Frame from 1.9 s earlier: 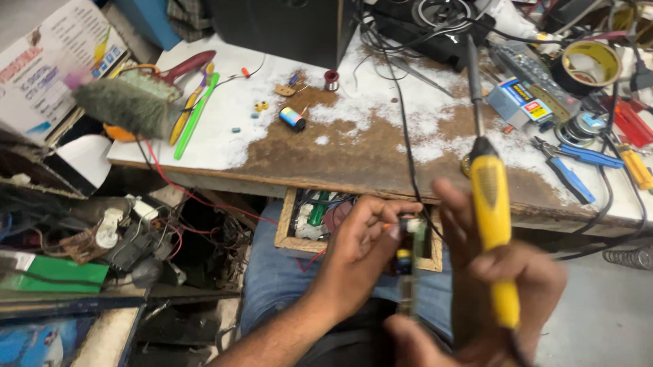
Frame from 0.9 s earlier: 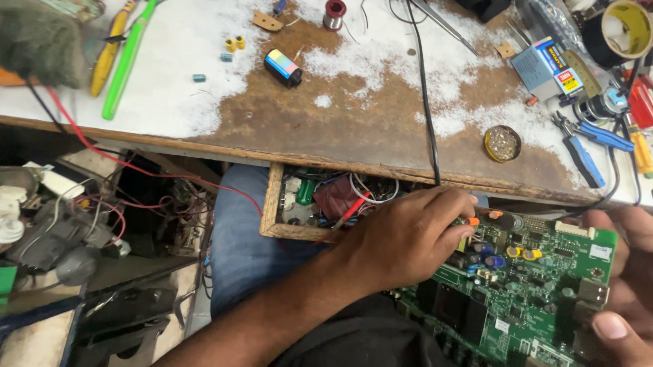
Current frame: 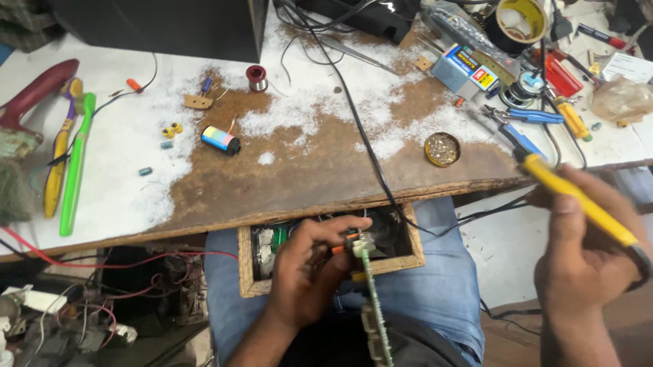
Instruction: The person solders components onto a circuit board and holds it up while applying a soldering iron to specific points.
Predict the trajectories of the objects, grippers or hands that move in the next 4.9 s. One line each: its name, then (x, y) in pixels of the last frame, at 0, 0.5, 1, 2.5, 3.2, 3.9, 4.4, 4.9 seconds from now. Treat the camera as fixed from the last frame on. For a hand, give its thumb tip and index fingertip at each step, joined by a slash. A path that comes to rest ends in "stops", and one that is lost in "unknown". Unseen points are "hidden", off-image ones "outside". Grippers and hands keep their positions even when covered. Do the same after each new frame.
green circuit board: (371, 301) (372, 298) (371, 299) (373, 308) (366, 303) (366, 308) (370, 315) (375, 311)
yellow soldering iron: (551, 178) (529, 195) (600, 204) (597, 217) (585, 196) (572, 198) (495, 264) (456, 267)
left hand: (348, 253)/(341, 244) (343, 264)/(342, 256) (346, 267)/(341, 258) (346, 270)/(346, 258) (341, 274)/(337, 261) (339, 274)/(338, 263) (349, 278)/(339, 266) (356, 271)/(346, 263)
right hand: (567, 197)/(573, 179) (536, 205)/(539, 187) (645, 225)/(633, 219) (623, 232)/(604, 221) (606, 211)/(609, 207) (595, 212)/(601, 208) (527, 269)/(534, 262) (492, 266)/(492, 261)

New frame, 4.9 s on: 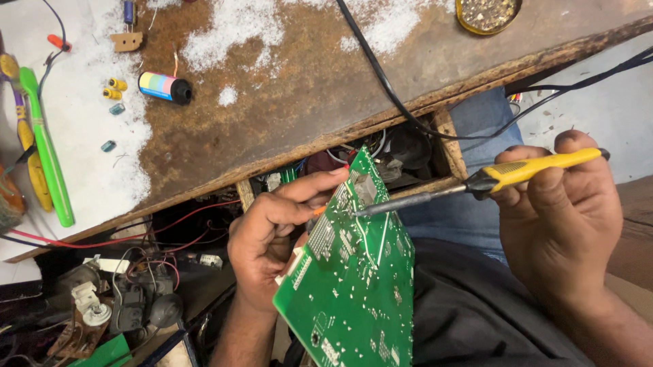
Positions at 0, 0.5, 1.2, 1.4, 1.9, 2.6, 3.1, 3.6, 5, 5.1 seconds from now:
yellow soldering iron: (495, 177) (509, 182) (537, 199) (534, 199) (537, 193) (460, 171) (443, 177) stops
left hand: (325, 221)/(311, 213) (325, 221)/(309, 213) (324, 220)/(313, 216) (323, 221)/(313, 215) (333, 228)/(309, 225) (334, 228)/(309, 226) (330, 227)/(307, 228) (331, 227)/(309, 227) (326, 220)/(310, 219) (324, 219)/(311, 216)
right hand: (555, 173)/(558, 161) (575, 181)/(581, 172) (621, 196)/(588, 188) (615, 197)/(590, 191) (626, 188)/(583, 175) (505, 161)/(497, 146) (481, 167)/(469, 169) (477, 163)/(462, 150) stops

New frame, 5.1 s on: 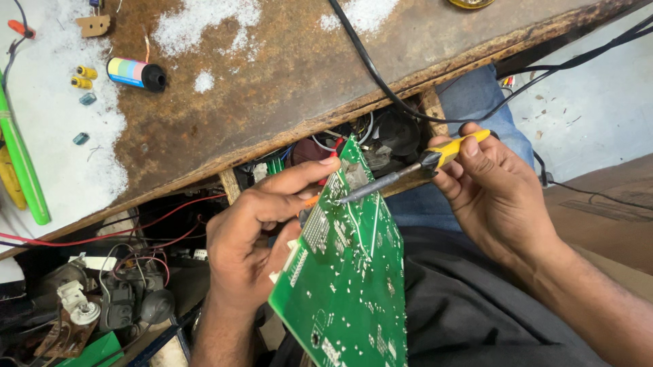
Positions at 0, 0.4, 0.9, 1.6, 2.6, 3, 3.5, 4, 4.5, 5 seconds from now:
yellow soldering iron: (437, 157) (436, 158) (436, 158) (443, 160) (521, 173) (512, 169) (528, 195) (485, 161) (447, 36) hidden
left hand: (308, 211)/(294, 208) (305, 210)/(298, 201) (311, 216)/(294, 218) (318, 223)/(296, 224) (313, 219)/(291, 219) (315, 221)/(292, 219) (314, 217)/(292, 217) (322, 221)/(299, 221) (320, 219)/(301, 217) (318, 215)/(301, 214)
right hand: (475, 144)/(460, 132) (474, 144)/(461, 128) (474, 147)/(460, 131) (484, 144)/(471, 129) (596, 187)/(576, 178) (584, 177)/(571, 161) (608, 204)/(586, 192) (539, 159)/(550, 135) (487, 7)/(474, 20) unknown

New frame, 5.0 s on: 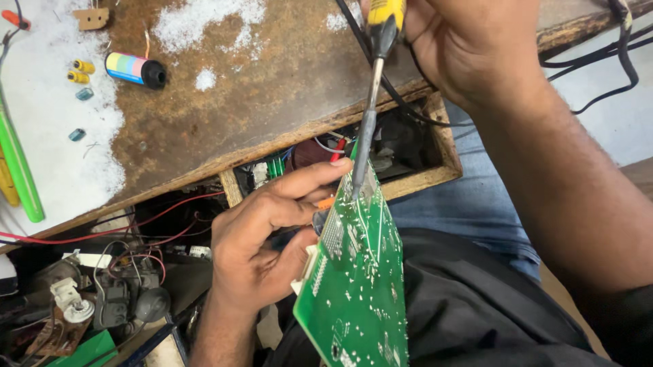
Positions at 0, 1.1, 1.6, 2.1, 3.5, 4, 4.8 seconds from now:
yellow soldering iron: hidden (379, 25) (378, 26) (450, 23) (461, 183) (460, 185) (523, 157)
left hand: (323, 221)/(306, 220) (324, 218)/(311, 213) (320, 208)/(311, 198) (312, 211)/(304, 200) (306, 215)/(301, 209) (309, 224)/(300, 216) (311, 213)/(301, 210)

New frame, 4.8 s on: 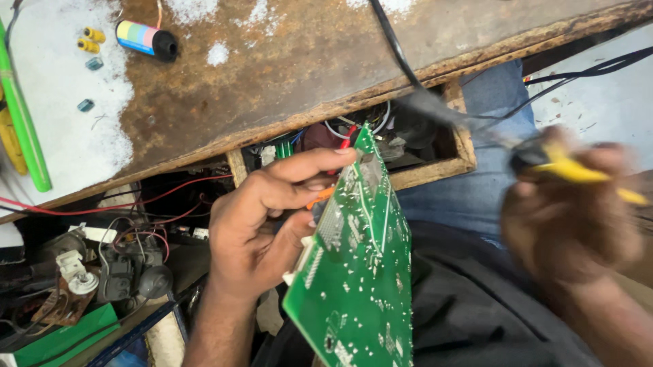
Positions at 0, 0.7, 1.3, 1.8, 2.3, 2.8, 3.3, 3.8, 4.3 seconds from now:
green circuit board: (357, 257) (366, 273) (363, 279) (350, 261) (409, 278) (423, 288) (361, 274) (366, 262) (371, 257)
yellow soldering iron: (546, 163) (409, 104) (424, 86) outside outside outside outside (481, 174) (472, 174)
left hand: (316, 204)/(307, 200) (323, 208)/(315, 201) (323, 213)/(312, 204) (299, 229)/(297, 213) (344, 223)/(347, 188) (350, 234)/(342, 191) (311, 228)/(303, 213) (322, 230)/(317, 214) (328, 226)/(322, 212)
right hand: (606, 187)/(579, 173) (385, 204)/(440, 163) (412, 179)/(447, 140) outside outside outside outside (520, 172)/(510, 149) (507, 170)/(499, 160)

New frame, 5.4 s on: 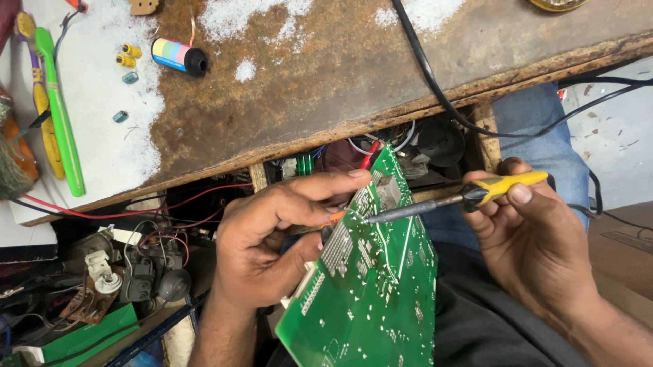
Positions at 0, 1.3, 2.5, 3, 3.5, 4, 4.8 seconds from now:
yellow soldering iron: (482, 191) (479, 191) (478, 197) (482, 212) (487, 206) stops
left hand: (332, 232)/(324, 220) (336, 232)/(323, 227) (338, 227)/(330, 221) (340, 234)/(325, 231) (338, 238)/(315, 240) (340, 233)/(320, 237) (342, 230)/(332, 226)
right hand: (520, 187)/(512, 176) (518, 188)/(509, 173) (515, 192)/(508, 183) (523, 206)/(513, 196) (526, 201)/(520, 196) stops

